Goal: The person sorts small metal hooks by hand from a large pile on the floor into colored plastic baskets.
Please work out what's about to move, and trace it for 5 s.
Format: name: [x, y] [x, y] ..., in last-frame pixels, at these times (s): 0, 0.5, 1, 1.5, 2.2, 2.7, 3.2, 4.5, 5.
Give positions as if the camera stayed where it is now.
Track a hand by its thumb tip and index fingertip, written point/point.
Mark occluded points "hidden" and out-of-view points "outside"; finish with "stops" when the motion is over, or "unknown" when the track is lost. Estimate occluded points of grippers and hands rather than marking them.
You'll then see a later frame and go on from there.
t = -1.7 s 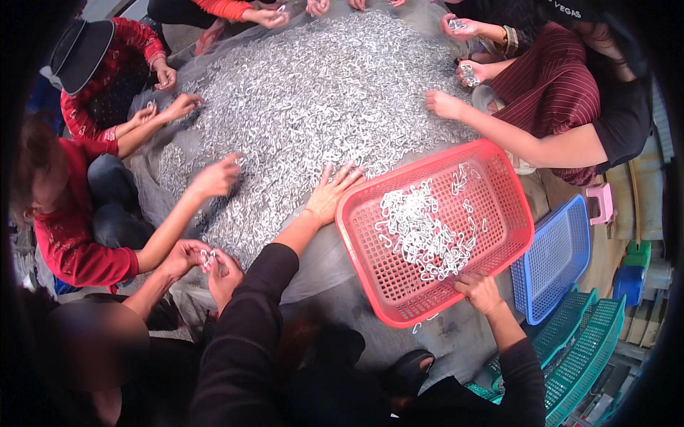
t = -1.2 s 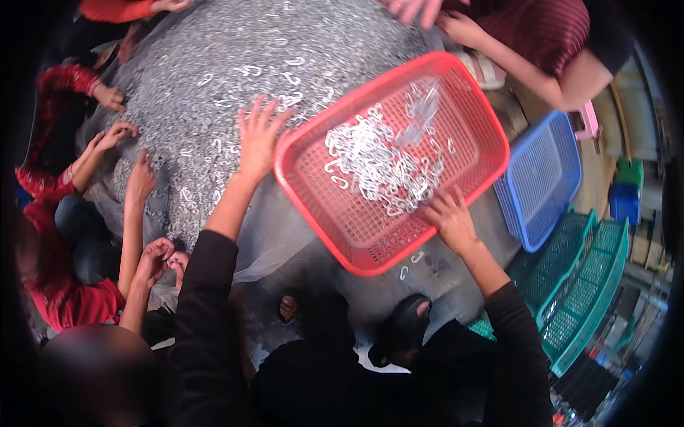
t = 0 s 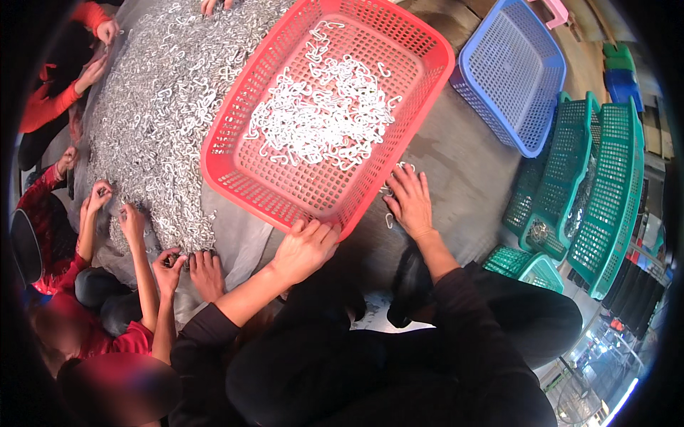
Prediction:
small cluster of metal hooks: [393, 181] [396, 184] [396, 197] [394, 192] [389, 193] [409, 179] [391, 193] [388, 206] [397, 154]
left hand: [332, 247]/[335, 229] [347, 259]/[365, 243] [364, 266]/[380, 257] [377, 248]/[383, 240] [377, 240]/[386, 230] [382, 232]/[381, 226] [384, 242]/[386, 235] [332, 258]/[338, 248] [347, 201]/[344, 188]
right hand: [387, 199]/[392, 174] [391, 187]/[405, 169] [415, 171]/[422, 167] [391, 202]/[407, 190] [412, 166]/[423, 150] [412, 186]/[417, 178] [387, 194]/[396, 189] [392, 211]/[394, 204] [426, 162]/[417, 144]

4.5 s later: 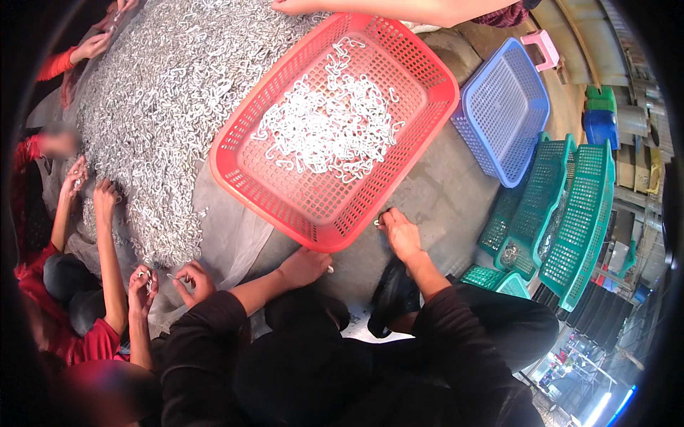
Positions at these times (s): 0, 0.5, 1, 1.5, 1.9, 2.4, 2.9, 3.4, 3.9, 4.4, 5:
red plastic basket: [335, 128] [335, 124] [343, 122] [347, 125] [350, 137] stops
small cluster of metal hooks: [379, 222] [416, 174] hidden hidden hidden hidden hidden hidden hidden hidden hidden
handful of metal hooks: hidden hidden hidden hidden hidden hidden hidden hidden [184, 137] [188, 130] [194, 179]
handful of metal hooks: hidden hidden hidden hidden hidden hidden hidden [207, 100] [220, 101] [236, 94] hidden
left hand: [320, 269]/[327, 259] [359, 212]/[358, 200] [258, 207]/[250, 186] [271, 196]/[250, 195] [214, 171]/[201, 173] [202, 125]/[182, 119] [182, 150]/[177, 135] [193, 118]/[181, 117] [182, 143]/[182, 137] [194, 125]/[188, 127] [186, 159]/[192, 159]
right hand: [381, 227]/[384, 221] [432, 183]/[428, 167] [429, 78]/[430, 57] [436, 72]/[427, 56] [413, 97]/[413, 93] [202, 76]/[221, 58] [202, 98]/[197, 94] [201, 96]/[200, 88] [218, 105]/[220, 96] [231, 99]/[227, 89] [237, 77]/[245, 69]

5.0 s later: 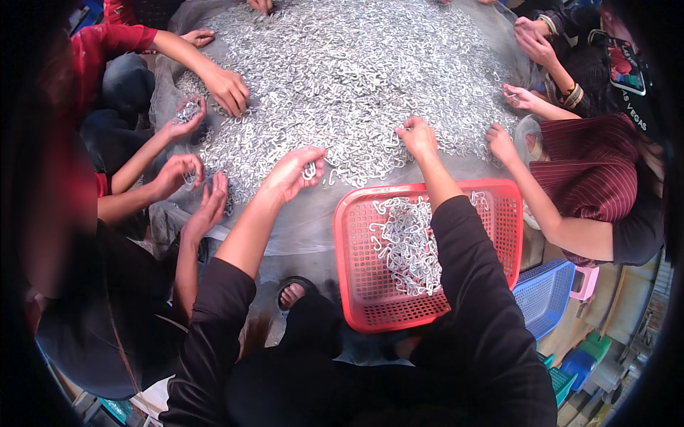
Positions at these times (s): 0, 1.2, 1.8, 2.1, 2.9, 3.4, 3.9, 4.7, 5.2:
handful of metal hooks: [310, 170] [300, 146] [309, 144] [323, 142] [311, 139] [288, 154] [289, 156] [250, 151] [287, 155]
handful of metal hooks: hidden [418, 145] [403, 139] [392, 136] [349, 143] [338, 144] [341, 146] [328, 154] [307, 148]
left hand: [321, 150]/[324, 155] [301, 125]/[304, 124] [312, 130]/[312, 131] [338, 144]/[333, 141] [321, 142]/[313, 139] [296, 135]/[300, 137] [304, 157]/[303, 158] [253, 136]/[253, 137] [292, 156]/[286, 152]
right hand: [399, 129]/[408, 129] [426, 137]/[420, 129] [398, 140]/[402, 137] [385, 137]/[388, 130] [343, 144]/[342, 139] [331, 145]/[335, 142] [340, 144]/[339, 142] [319, 144]/[309, 137] [303, 150]/[305, 150]

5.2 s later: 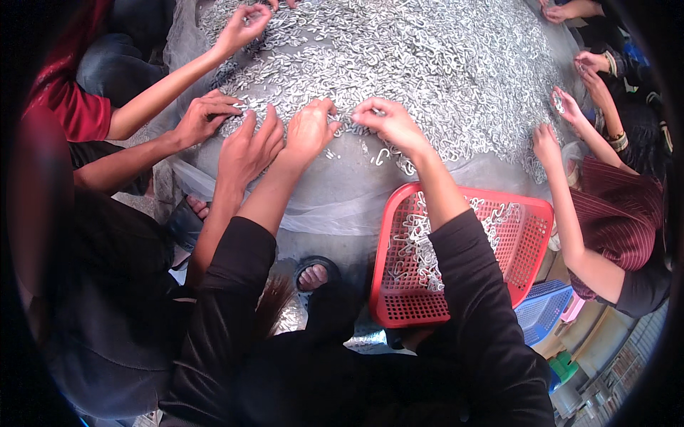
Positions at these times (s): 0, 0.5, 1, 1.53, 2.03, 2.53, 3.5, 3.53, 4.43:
handful of metal hooks: [331, 120] [306, 95] [330, 64] [336, 92] [434, 170] hidden hidden hidden hidden
handful of metal hooks: [361, 117] [354, 84] [407, 89] [414, 99] [455, 190] hidden hidden hidden hidden
handful of metal hooks: hidden hidden hidden hidden hidden hidden [383, 88] [386, 90] [344, 125]
handful of metal hooks: hidden hidden hidden hidden hidden hidden [401, 89] [405, 91] [387, 128]
left hand: [337, 121]/[331, 115] [305, 73]/[312, 75] [344, 66]/[336, 60] [348, 68]/[351, 70] [435, 167]/[440, 157] [368, 117]/[368, 97] [388, 91]/[386, 82] [391, 92]/[388, 84] [361, 110]/[359, 108]
right hand: [357, 120]/[358, 119] [350, 89]/[358, 80] [414, 73]/[401, 73] [414, 73]/[403, 80] [459, 185]/[451, 191] [442, 140]/[451, 111] [401, 94]/[405, 86] [404, 96]/[407, 88] [385, 131]/[387, 123]

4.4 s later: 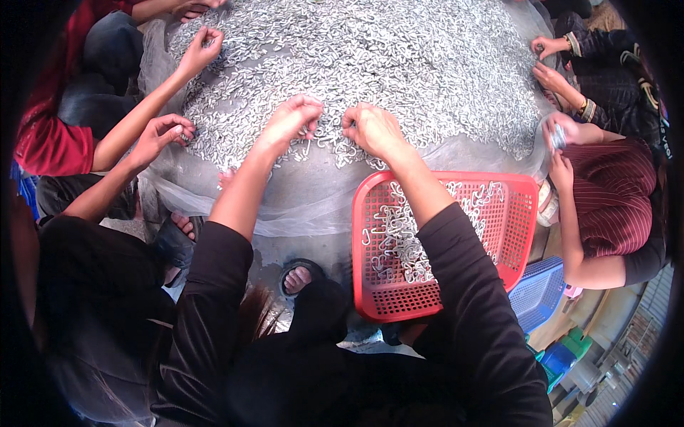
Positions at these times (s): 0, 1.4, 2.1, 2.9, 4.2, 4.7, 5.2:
handful of metal hooks: [308, 128] [308, 107] [308, 111] [358, 116] [364, 112] [330, 118] [343, 109]
handful of metal hooks: [351, 125] [373, 108] [387, 113] [423, 133] [399, 98] [391, 104] [405, 112]
left hand: [323, 110]/[321, 110] [316, 108]/[307, 106] [323, 100]/[317, 106] [364, 118]/[360, 121] [366, 123]/[362, 112] [336, 104]/[336, 105] [349, 102]/[346, 104]
right hand: [350, 128]/[350, 120] [366, 102]/[364, 101] [388, 110]/[387, 113] [419, 132]/[418, 139] [395, 101]/[396, 99] [387, 101]/[390, 98] [400, 108]/[399, 102]

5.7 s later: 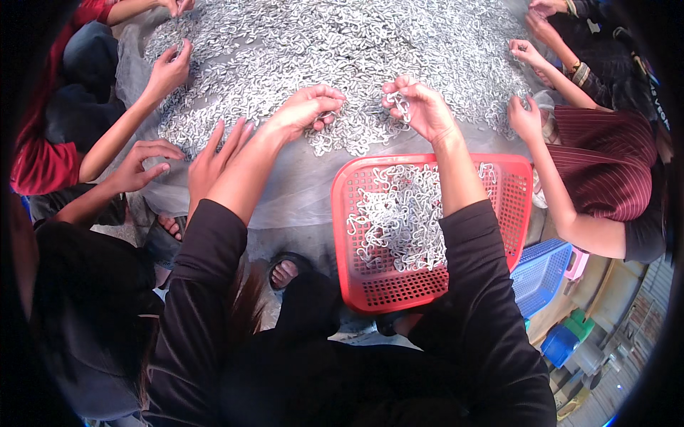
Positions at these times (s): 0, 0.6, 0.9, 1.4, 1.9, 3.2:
handful of metal hooks: [328, 112] [334, 115] [327, 102] [303, 124] [315, 136] [309, 133]
handful of metal hooks: [398, 105] [360, 123] [372, 121] [370, 131] [375, 108] [395, 108]
left hand: [341, 105]/[343, 102] [340, 120]/[339, 109] [336, 104]/[323, 106] [314, 100]/[316, 107] [325, 137]/[319, 134] [318, 121]/[321, 120]
right hand: [394, 90]/[391, 90] [358, 129]/[363, 123] [366, 129]/[373, 122] [370, 142]/[369, 132] [377, 106]/[374, 111] [387, 92]/[378, 97]

